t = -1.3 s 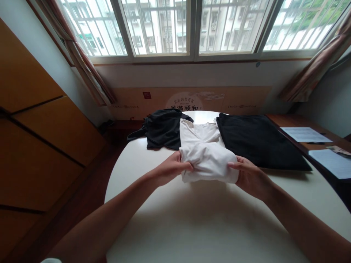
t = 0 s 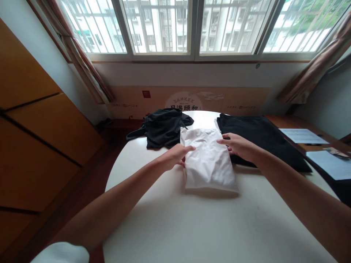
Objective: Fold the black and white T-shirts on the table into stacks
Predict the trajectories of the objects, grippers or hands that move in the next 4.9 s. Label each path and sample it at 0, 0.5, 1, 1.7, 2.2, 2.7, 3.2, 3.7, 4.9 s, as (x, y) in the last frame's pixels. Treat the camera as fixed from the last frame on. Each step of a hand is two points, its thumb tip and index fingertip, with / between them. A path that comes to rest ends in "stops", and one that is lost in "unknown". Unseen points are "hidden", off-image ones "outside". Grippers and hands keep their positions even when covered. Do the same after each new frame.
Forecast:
white T-shirt: (208, 160) (207, 165) (206, 174) (205, 177) (206, 179) (205, 179) (204, 179) (204, 180) (208, 184)
left hand: (199, 151)/(194, 153) (188, 191)/(184, 174) (203, 168)/(208, 157) (187, 147)/(193, 136) (188, 147)/(190, 143) (183, 137)/(185, 138) (186, 138)/(183, 141) (200, 153)/(203, 147) (179, 144)/(177, 142)
right hand: (214, 142)/(218, 139) (230, 189)/(233, 163) (203, 190)/(202, 166) (208, 210)/(202, 178) (208, 209)/(203, 178) (210, 211)/(203, 180) (211, 212)/(203, 180) (210, 212)/(203, 179) (200, 238)/(191, 237)

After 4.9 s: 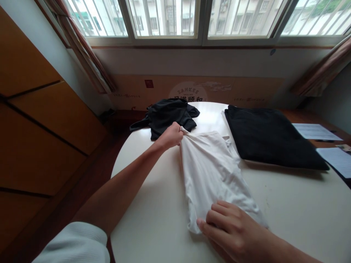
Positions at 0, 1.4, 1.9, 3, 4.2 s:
left hand: (184, 135)/(182, 133) (223, 126)/(226, 129) (204, 148)/(202, 138) (196, 145)/(193, 134) (238, 238)/(234, 195)
right hand: (208, 232)/(198, 231) (237, 172)/(247, 184) (208, 227)/(193, 197) (192, 234)/(192, 246) (221, 164)/(213, 151)

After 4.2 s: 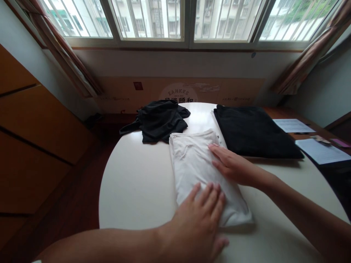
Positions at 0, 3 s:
white T-shirt: (204, 173) (251, 138)
left hand: (231, 229)/(226, 189) (227, 204)/(230, 185)
right hand: (213, 161)/(205, 149) (243, 114)/(242, 112)

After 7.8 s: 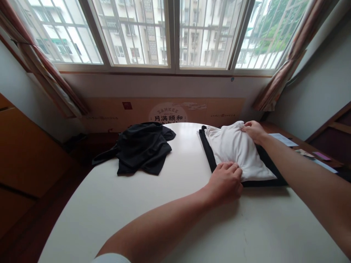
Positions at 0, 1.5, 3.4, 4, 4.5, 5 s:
white T-shirt: (239, 152) (229, 137) stops
black T-shirt with large white logo: (142, 150) (136, 148) (172, 177) (162, 180) (166, 172) (192, 164)
left hand: (240, 184)/(241, 174) (154, 144)/(156, 144) unknown
right hand: (237, 129)/(240, 125) (227, 158)/(226, 152) (246, 142)/(242, 145) (209, 171)/(215, 151) (232, 155)/(237, 171) (241, 146)/(244, 153)

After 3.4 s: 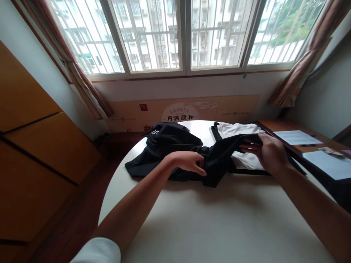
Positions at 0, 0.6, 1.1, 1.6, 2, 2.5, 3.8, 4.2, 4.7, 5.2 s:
black T-shirt with large white logo: (189, 162) (185, 157) (186, 154) (206, 150) (207, 152) (208, 152) (216, 183) (202, 171) (207, 165) (203, 165)
right hand: (256, 132)/(252, 136) (221, 155)/(226, 140) (242, 141)/(246, 155) (251, 135)/(254, 142) (258, 135)/(257, 137) (262, 135)/(262, 139) (268, 133)/(264, 139) (253, 147)/(259, 146) (262, 136)/(264, 136) (227, 180)/(220, 167)

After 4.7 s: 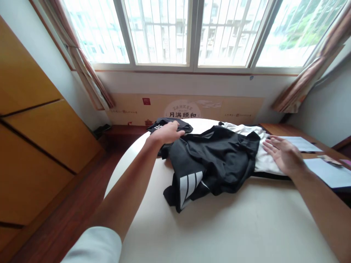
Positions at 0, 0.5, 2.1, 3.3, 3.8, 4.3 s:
black T-shirt with large white logo: (211, 163) (207, 163) (232, 189) (218, 189) (220, 188) (224, 188)
left hand: (183, 134)/(178, 128) (178, 144)/(177, 139) (219, 154)/(193, 166) (159, 130)/(153, 127) (156, 133)/(157, 130) (162, 131)/(156, 127)
right hand: (269, 139)/(270, 139) (230, 179)/(223, 166) (258, 153)/(254, 162) (259, 143)/(260, 143) (252, 131)/(263, 139) (261, 132)/(263, 131)

